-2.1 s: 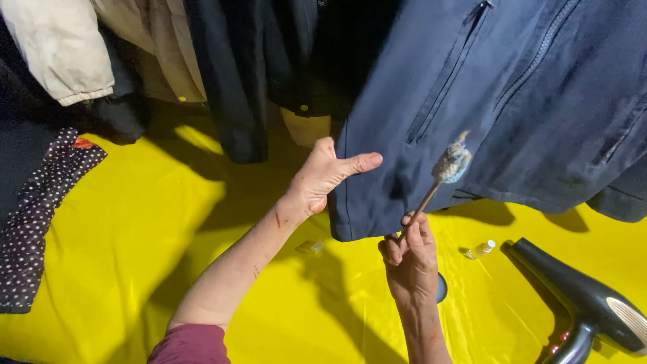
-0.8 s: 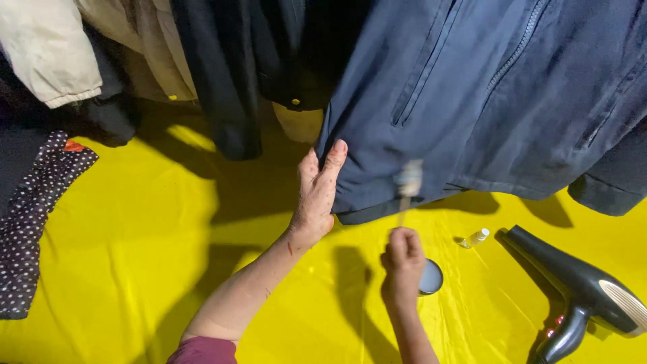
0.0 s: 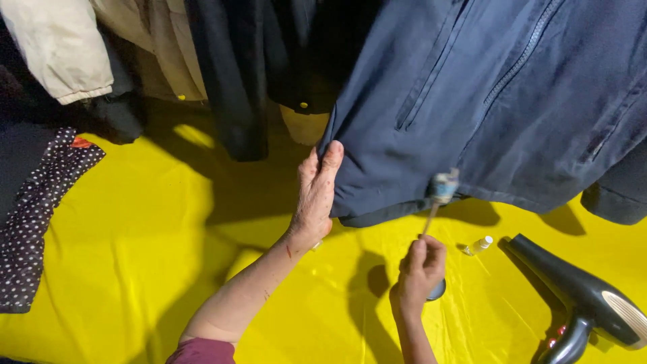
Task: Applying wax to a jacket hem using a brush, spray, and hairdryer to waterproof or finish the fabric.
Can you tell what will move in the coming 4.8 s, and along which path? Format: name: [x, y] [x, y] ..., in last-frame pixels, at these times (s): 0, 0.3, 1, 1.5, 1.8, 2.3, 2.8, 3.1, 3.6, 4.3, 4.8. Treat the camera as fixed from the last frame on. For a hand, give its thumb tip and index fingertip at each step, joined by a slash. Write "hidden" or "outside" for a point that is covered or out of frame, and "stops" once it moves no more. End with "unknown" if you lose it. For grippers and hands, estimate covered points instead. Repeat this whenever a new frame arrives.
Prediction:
wooden stick brush with blue cloth tip: [433, 214] [410, 173] [433, 166] [435, 158] [431, 165] [432, 178] [432, 195] [384, 211] [411, 208] [402, 225] [398, 209]
left hand: [335, 144]/[341, 150] [335, 148]/[338, 172] [329, 145]/[339, 164] [322, 138]/[331, 158] [320, 139]/[330, 159] [321, 139]/[330, 160] [323, 138]/[318, 169] [323, 137]/[323, 164] [321, 137]/[319, 165] stops
right hand: [416, 243]/[417, 242] [411, 207]/[409, 205] [419, 199]/[416, 194] [441, 185]/[438, 187] [438, 195]/[436, 195] [432, 208]/[429, 204] [419, 226]/[413, 231] [387, 241]/[383, 241] [397, 241]/[392, 241] [398, 249]/[396, 245] [395, 241]/[391, 238]

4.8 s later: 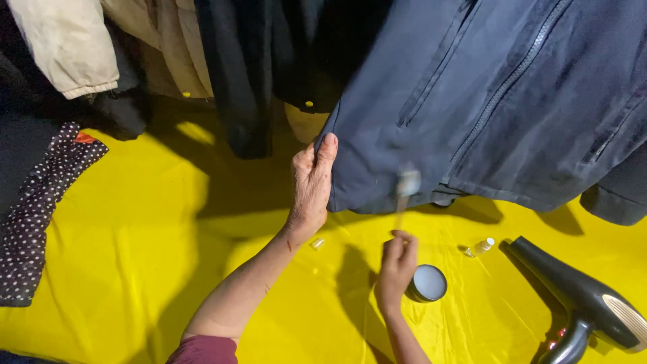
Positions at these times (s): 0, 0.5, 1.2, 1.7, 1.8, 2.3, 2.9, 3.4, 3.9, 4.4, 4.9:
wooden stick brush with blue cloth tip: [401, 210] [371, 190] [412, 175] [427, 171] [400, 175] [440, 174] [385, 183] [387, 186] [404, 173] [400, 172] [444, 173]
left hand: [330, 137]/[322, 167] [334, 141]/[333, 168] [335, 145]/[346, 166] [335, 145]/[346, 166] [335, 145]/[346, 164] stops
right hand: [397, 242]/[393, 240] [382, 223]/[381, 222] [412, 210]/[403, 207] [419, 208]/[421, 207] [402, 210]/[408, 209] [434, 206]/[426, 207] [393, 213]/[394, 213] [404, 212]/[396, 214] [407, 209]/[398, 214] [403, 206]/[406, 209] [433, 201]/[429, 203]

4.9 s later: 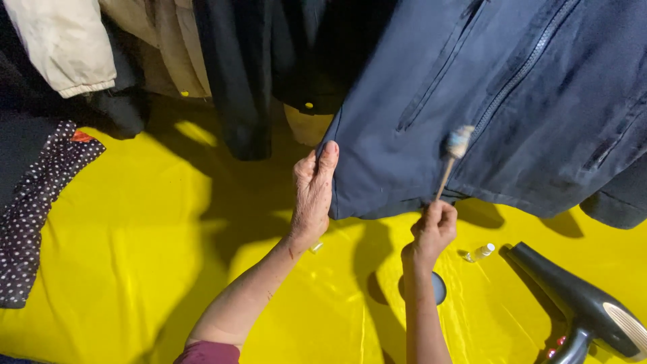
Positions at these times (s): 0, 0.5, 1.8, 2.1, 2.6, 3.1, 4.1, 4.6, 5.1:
navy blue zippered jacket: [494, 101] [492, 101] [495, 103] [496, 101] [493, 102] [508, 106] [499, 105] stops
wooden stick brush with blue cloth tip: [446, 174] [427, 179] [425, 211] [428, 208] [483, 193] [539, 208] [380, 211] [389, 214] [392, 214]
left hand: [331, 145]/[342, 164] [333, 145]/[343, 165] [334, 141]/[327, 172] [333, 140]/[332, 167] [330, 139]/[339, 160] [351, 139]/[336, 142] [344, 139]/[340, 141] [344, 138]/[339, 147] [344, 138]/[340, 149]
right hand: [434, 202]/[430, 204] [419, 209]/[423, 214] [408, 232]/[409, 235] [416, 232]/[412, 232] [461, 202]/[456, 203] [502, 212]/[500, 211] [385, 234]/[385, 236] [388, 238]/[388, 242] [389, 236]/[394, 245]

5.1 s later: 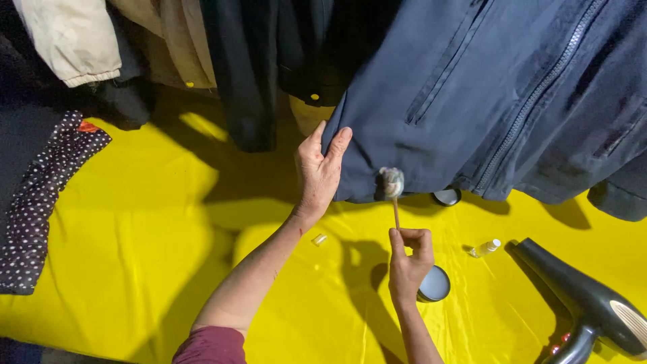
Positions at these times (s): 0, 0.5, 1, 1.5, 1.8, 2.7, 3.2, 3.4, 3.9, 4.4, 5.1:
wooden stick brush with blue cloth tip: [395, 207] [380, 209] [390, 211] [403, 202] [420, 207] [381, 238] stops
black and gold hair dryer: [590, 298] [590, 298] [590, 298] [590, 298] [590, 298] [594, 304] [615, 307] [638, 289] [579, 267] [581, 257] [583, 255]
left hand: [348, 130]/[343, 141] [349, 132]/[344, 142] [348, 132]/[341, 146] [351, 135]/[339, 128] [351, 135]/[342, 135] [359, 140]/[357, 148] [359, 140]/[353, 154] [359, 141]/[354, 152] [359, 141]/[356, 150] [360, 141]/[354, 153] [360, 143]/[357, 147]
right hand: [392, 230]/[397, 239] [384, 230]/[381, 234] [389, 232]/[388, 237] [396, 223]/[393, 229] [398, 226]/[396, 231] [548, 342]/[578, 359] [568, 346]/[587, 355] [581, 343]/[617, 356] [528, 327]/[565, 332] [506, 314]/[537, 319] [501, 307]/[540, 314]

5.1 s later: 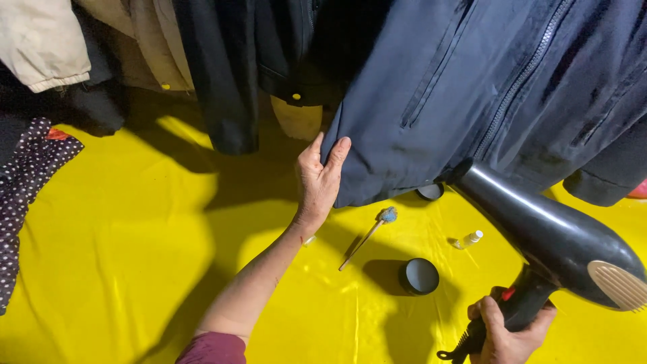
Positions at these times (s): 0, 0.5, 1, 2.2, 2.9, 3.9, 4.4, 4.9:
navy blue zippered jacket: [485, 96] [467, 111] [383, 172] hidden hidden [420, 141] stops
black and gold hair dryer: [561, 241] [551, 246] [517, 327] [462, 303] [480, 317] [441, 282] [424, 265] [422, 255]
left hand: [347, 141]/[344, 146] [341, 138]/[336, 147] [341, 158]/[336, 164] outside/[480, 336] [413, 341]/[457, 348] outside/[452, 339] [438, 349]/[439, 332] [437, 337]/[437, 326]
right hand: [487, 294]/[524, 299] [503, 304]/[525, 307] [503, 334]/[524, 326] outside outside outside outside unknown

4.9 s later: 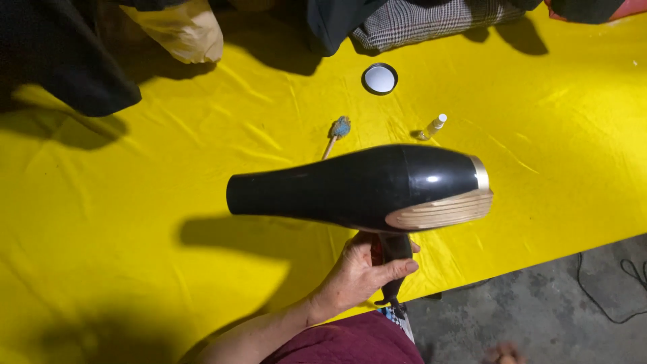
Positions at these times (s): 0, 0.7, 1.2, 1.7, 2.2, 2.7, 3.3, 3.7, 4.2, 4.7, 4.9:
navy blue zippered jacket: [339, 18] [339, 18] [339, 18] [339, 18] outside outside outside outside outside outside outside
black and gold hair dryer: [376, 190] [353, 145] [370, 150] [402, 123] [557, 99] [542, 74] [547, 57] [513, 87] [497, 129] [493, 122] [501, 123]
left hand: [414, 263]/[413, 250] [395, 199]/[385, 169] [397, 201]/[388, 177] [402, 194]/[399, 169] [341, 1]/outside [265, 44]/[262, 47] [212, 61]/[232, 67] [216, 62]/[230, 72] [213, 57]/[230, 79] [216, 63]/[216, 72] [211, 61]/[223, 94]

